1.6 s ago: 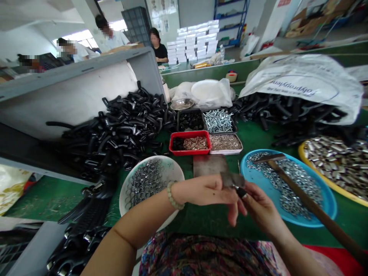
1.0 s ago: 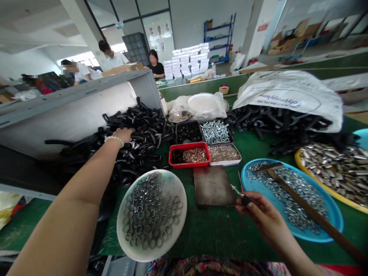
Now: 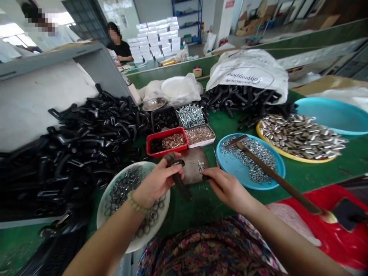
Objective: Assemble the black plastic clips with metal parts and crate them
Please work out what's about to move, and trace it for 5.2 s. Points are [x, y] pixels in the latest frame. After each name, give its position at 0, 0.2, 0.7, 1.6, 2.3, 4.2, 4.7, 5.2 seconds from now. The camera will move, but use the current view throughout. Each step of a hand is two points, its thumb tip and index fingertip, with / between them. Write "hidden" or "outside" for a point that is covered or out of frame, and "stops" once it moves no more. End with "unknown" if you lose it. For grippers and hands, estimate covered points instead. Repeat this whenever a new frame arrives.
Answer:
wooden-handled hammer: [269, 171] [269, 171] [269, 171] [269, 171] [269, 171] hidden [201, 161] [268, 166]
screw with black knob: [204, 172] [203, 175] [209, 190] [192, 176] hidden hidden hidden hidden
black slotted plastic handle: [177, 175] [186, 179] [193, 180] [182, 174] [192, 169] [194, 171] [193, 168] [187, 168]
left hand: [181, 162]/[179, 154] [195, 167]/[189, 161] [204, 187]/[200, 176] [190, 180]/[187, 166] [194, 179]/[196, 166] [197, 179]/[188, 170] [193, 176]/[190, 163] [179, 155]/[189, 156]
right hand: [210, 181]/[201, 173] [211, 185]/[199, 177] [216, 194]/[207, 191] [190, 172]/[193, 171] [175, 140]/[175, 141] unknown

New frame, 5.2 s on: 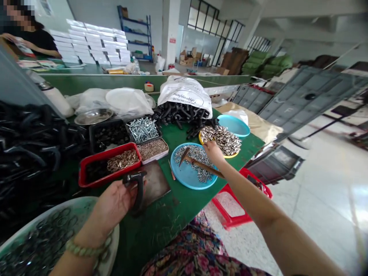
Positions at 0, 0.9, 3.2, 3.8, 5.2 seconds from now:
black slotted plastic handle: [138, 190] [145, 191] [134, 206] [143, 223] [139, 201]
black hooked plastic handle: hidden hidden [186, 124] [169, 206] [140, 183]
silver metal spring: hidden [215, 137] [128, 182] [142, 192] [155, 186]
left hand: [127, 178]/[140, 176] [140, 174]/[141, 174] [124, 195]/[124, 196] [142, 201]/[145, 196] [117, 164]/[117, 162]
right hand: [203, 146]/[203, 146] [212, 129]/[212, 133] [182, 124]/[183, 125] [148, 180]/[154, 192] [125, 156]/[124, 157]

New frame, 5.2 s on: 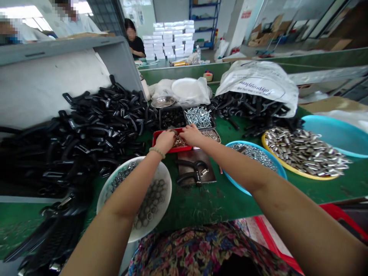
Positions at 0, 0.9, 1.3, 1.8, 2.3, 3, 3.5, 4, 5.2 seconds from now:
wooden-handled hammer: [240, 152] [240, 152] [253, 167] [231, 171] [239, 168] [230, 172] [254, 162] [263, 174] [263, 174]
black slotted plastic handle: [189, 178] [190, 176] [193, 177] [197, 176] [193, 159] [194, 175] [197, 175] [189, 166] [191, 176]
black hooked plastic handle: [191, 164] [198, 166] [199, 166] [200, 165] [198, 157] [197, 166] [195, 165] [198, 175] [204, 178]
silver metal spring: [204, 172] [204, 172] [204, 173] [205, 171] [199, 160] [207, 172] [206, 171] [196, 161] [196, 162]
left hand: [177, 142]/[177, 142] [190, 157]/[192, 155] [192, 167]/[194, 168] [197, 174]/[197, 170] [192, 164]/[194, 163] [196, 180]/[193, 158] [196, 177]/[199, 173] [192, 162]/[186, 162] [191, 166]/[192, 167]
right hand: [183, 138]/[182, 139] [209, 171]/[207, 172] [241, 164]/[243, 159] [227, 172]/[222, 165] [232, 164]/[226, 157] [218, 172]/[213, 165] [245, 161]/[245, 153] [205, 137]/[205, 137] [199, 156]/[198, 157]

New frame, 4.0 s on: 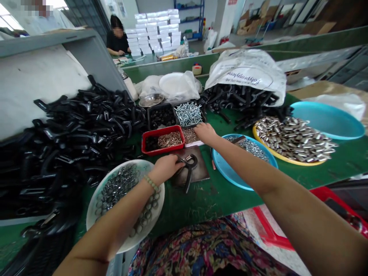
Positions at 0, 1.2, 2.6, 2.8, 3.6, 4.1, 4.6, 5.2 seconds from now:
black slotted plastic handle: [182, 163] [184, 174] [185, 171] stops
black hooked plastic handle: [190, 172] [197, 175] [196, 177] stops
left hand: [183, 159]/[178, 161] [183, 164]/[184, 164] [187, 174]/[188, 173] [188, 176]/[189, 174] [187, 176]/[189, 171] stops
right hand: [196, 132]/[195, 133] [190, 153]/[189, 154] [191, 155]/[191, 156] [191, 159]/[192, 160] [191, 155]/[191, 155] [191, 159]/[191, 160] [191, 155]/[191, 156] [191, 162]/[189, 161]

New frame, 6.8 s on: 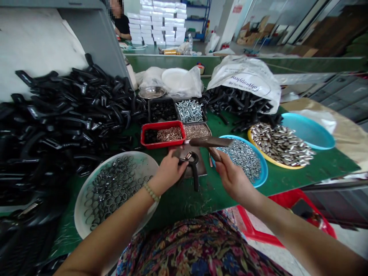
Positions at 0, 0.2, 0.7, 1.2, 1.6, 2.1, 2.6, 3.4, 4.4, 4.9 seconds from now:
wooden-handled hammer: [221, 163] [212, 164] [229, 165] [229, 169] [229, 172] [219, 174] [217, 168] [255, 169] stops
black slotted plastic handle: [183, 164] [182, 169] [182, 169] [185, 163] [188, 163] [186, 165] [179, 168] [181, 168] [209, 173] [198, 169]
black hooked plastic handle: [195, 172] [195, 170] [195, 170] [196, 169] [196, 169] [195, 172] [194, 171] [196, 167] [222, 170] [213, 169]
silver metal spring: [189, 156] [189, 155] [189, 155] [191, 154] [191, 154] [190, 155] [188, 156] [189, 155] [210, 153] [202, 149]
left hand: [183, 159]/[181, 148] [188, 127]/[186, 129] [194, 122]/[193, 123] [191, 159]/[190, 160] [191, 163]/[188, 163] [189, 168]/[189, 166] [179, 183]/[181, 177] [156, 138]/[157, 138] [158, 131]/[159, 132] [185, 155]/[182, 148]
right hand: [211, 161]/[206, 149] [210, 167]/[205, 161] [225, 163]/[221, 159] unknown

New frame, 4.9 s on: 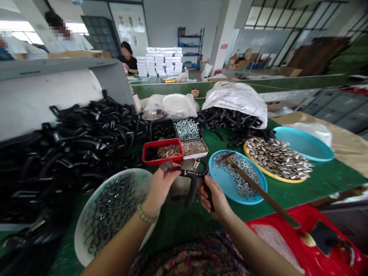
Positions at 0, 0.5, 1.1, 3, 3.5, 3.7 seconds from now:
black slotted plastic handle: [192, 185] [186, 185] [37, 251] hidden hidden hidden
black hooked plastic handle: [206, 184] [199, 184] [80, 240] hidden hidden hidden
silver metal spring: [196, 165] [189, 167] [62, 208] hidden hidden hidden
left hand: [180, 171]/[178, 165] [178, 186]/[181, 180] [61, 244]/[77, 241] unknown
right hand: [205, 176]/[205, 185] [196, 177]/[198, 186] [62, 247]/[67, 244] unknown

